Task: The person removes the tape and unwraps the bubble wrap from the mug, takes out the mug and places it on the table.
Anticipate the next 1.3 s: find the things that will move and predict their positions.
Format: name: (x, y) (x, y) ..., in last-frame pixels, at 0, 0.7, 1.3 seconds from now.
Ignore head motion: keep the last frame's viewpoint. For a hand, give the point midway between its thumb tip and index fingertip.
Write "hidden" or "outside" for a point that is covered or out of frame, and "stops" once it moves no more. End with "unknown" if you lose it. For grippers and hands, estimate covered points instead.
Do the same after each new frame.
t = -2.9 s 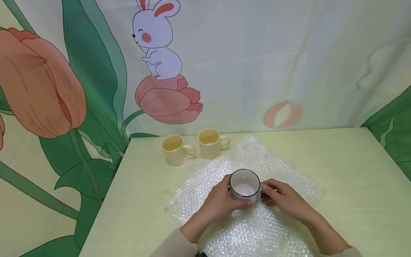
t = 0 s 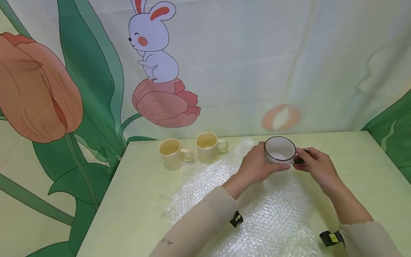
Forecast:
white mug with black rim and handle: (280, 153) (289, 146) (290, 144)
left hand: (266, 153) (274, 145) (275, 143)
right hand: (281, 149) (288, 140) (290, 137)

